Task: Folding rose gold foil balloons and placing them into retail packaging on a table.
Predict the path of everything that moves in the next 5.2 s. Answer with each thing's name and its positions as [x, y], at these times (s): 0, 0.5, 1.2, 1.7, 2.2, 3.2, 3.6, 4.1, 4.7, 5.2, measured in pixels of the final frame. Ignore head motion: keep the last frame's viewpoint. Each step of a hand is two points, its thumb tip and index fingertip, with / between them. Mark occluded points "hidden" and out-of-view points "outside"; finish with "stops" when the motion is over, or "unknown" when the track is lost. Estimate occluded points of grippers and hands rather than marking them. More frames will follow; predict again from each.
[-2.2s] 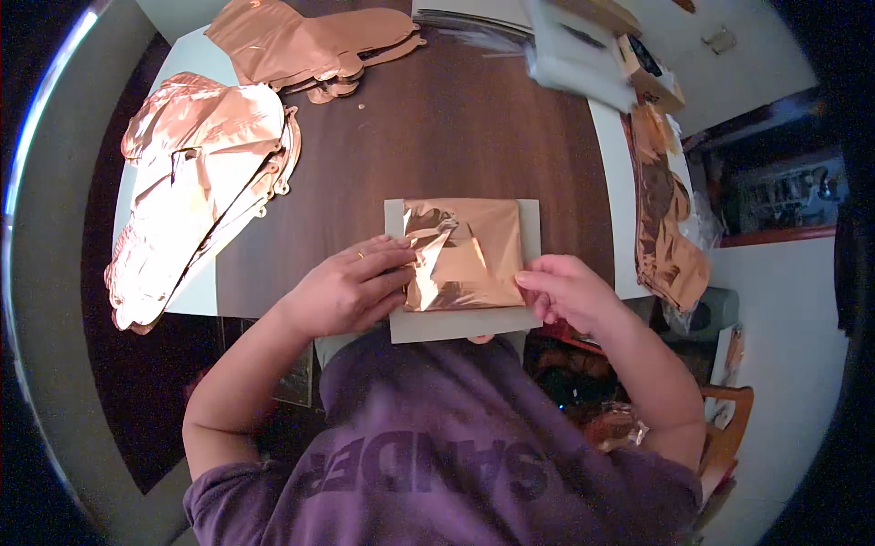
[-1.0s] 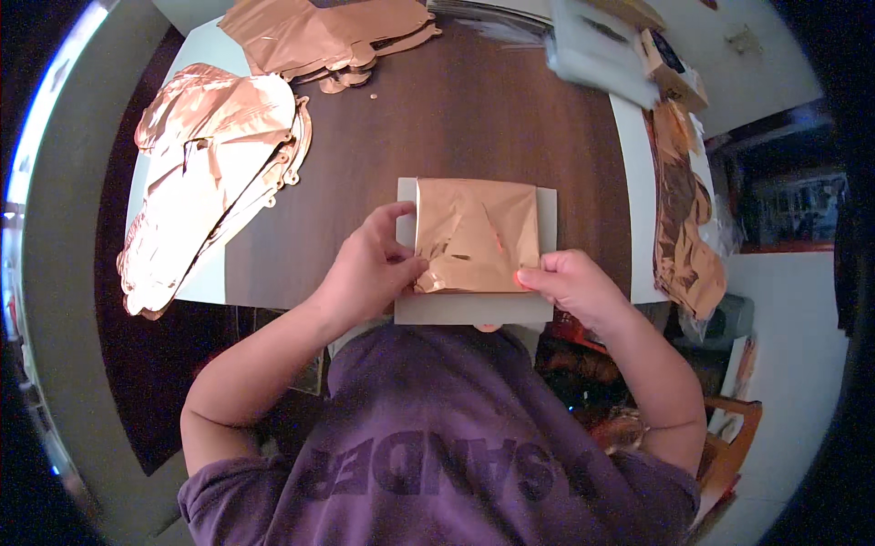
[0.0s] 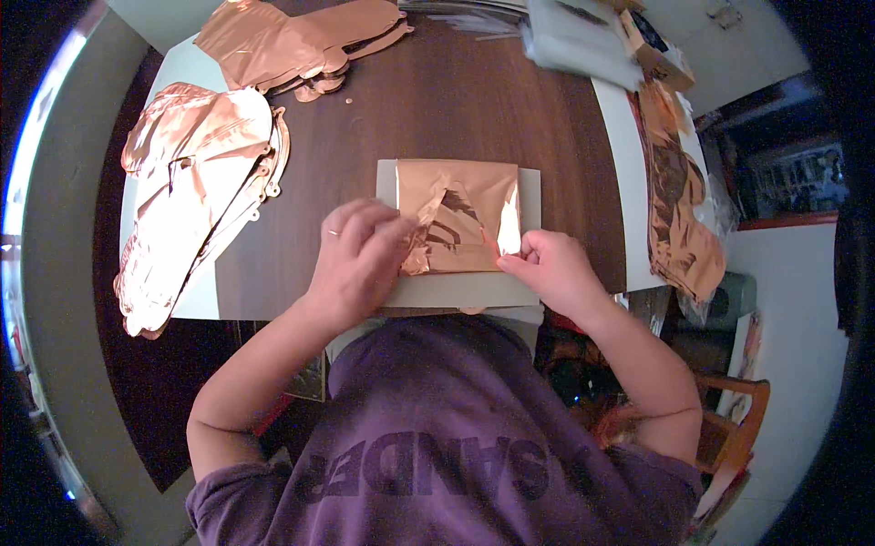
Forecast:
folded rose gold foil balloon: [458, 216] [455, 219] [449, 225] [448, 222] [454, 209] [459, 232] [470, 236] [461, 243] [481, 275] [476, 272]
grey cardboard backing card: [459, 233] [456, 237] [451, 243] [450, 239] [455, 226] [462, 249] [471, 254] [464, 260] [489, 289] [484, 285]
left hand: [395, 258]/[411, 216] [395, 325]/[418, 263] unknown
right hand: [500, 262]/[523, 267] [491, 289]/[509, 249] [437, 341]/[451, 270] [435, 333]/[453, 263] [455, 288]/[456, 246] [489, 295]/[510, 241] [413, 339]/[421, 270] [463, 354]/[474, 348] [538, 349]/[552, 324] [493, 317]/[493, 298]

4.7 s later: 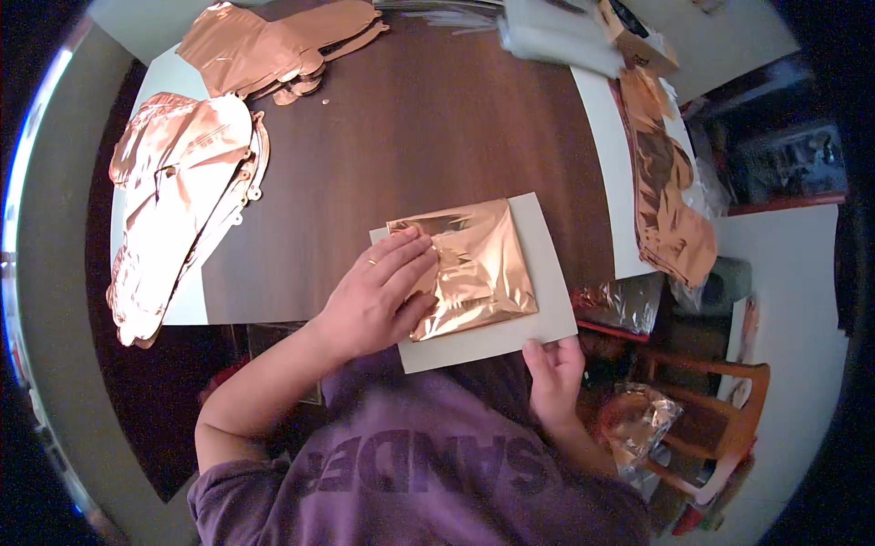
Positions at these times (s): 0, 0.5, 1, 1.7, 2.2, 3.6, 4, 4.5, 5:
folded rose gold foil balloon: [465, 269] [460, 266] [469, 277] [449, 246] [440, 244] [434, 252] [438, 248] [432, 249] [443, 248]
grey cardboard backing card: [473, 283] [468, 278] [479, 283] [462, 262] [450, 260] stops
left hand: [427, 299]/[433, 255] [424, 293]/[429, 248] [449, 215]/[440, 207] [456, 262]/[427, 203] [451, 289]/[420, 205] [424, 301]/[379, 209] [477, 270]/[417, 201] [441, 279]/[382, 211] [428, 321]/[426, 213]
right hand: [528, 341]/[541, 316] [480, 310]/[479, 292] [490, 322]/[493, 305] [470, 292]/[467, 286] [467, 280]/[490, 217] [433, 258]/[442, 188] [436, 256]/[444, 190] [432, 262]/[444, 188] [546, 299]/[548, 301]

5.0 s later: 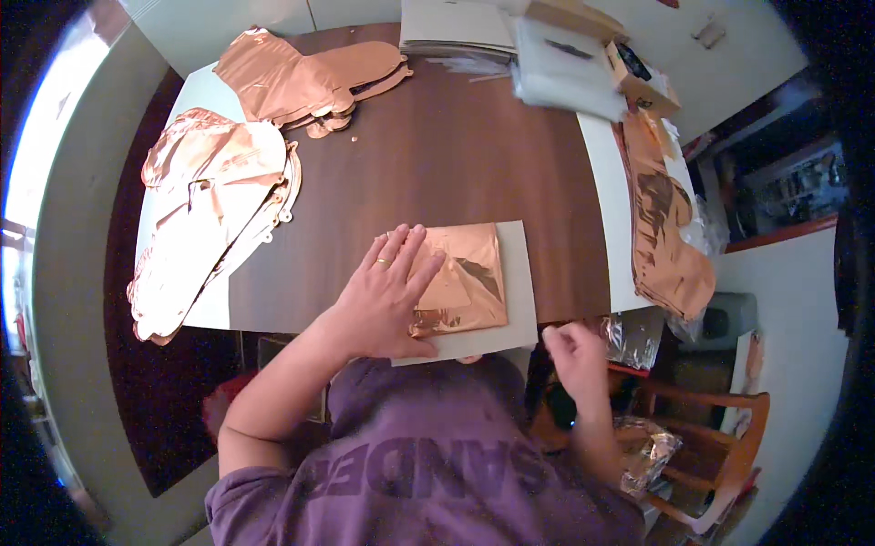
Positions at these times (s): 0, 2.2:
grey cardboard backing card: [458, 292] [441, 264]
left hand: [434, 343]/[437, 247] [408, 301]/[428, 254]
right hand: [544, 330]/[546, 331] [508, 141]/[507, 136]

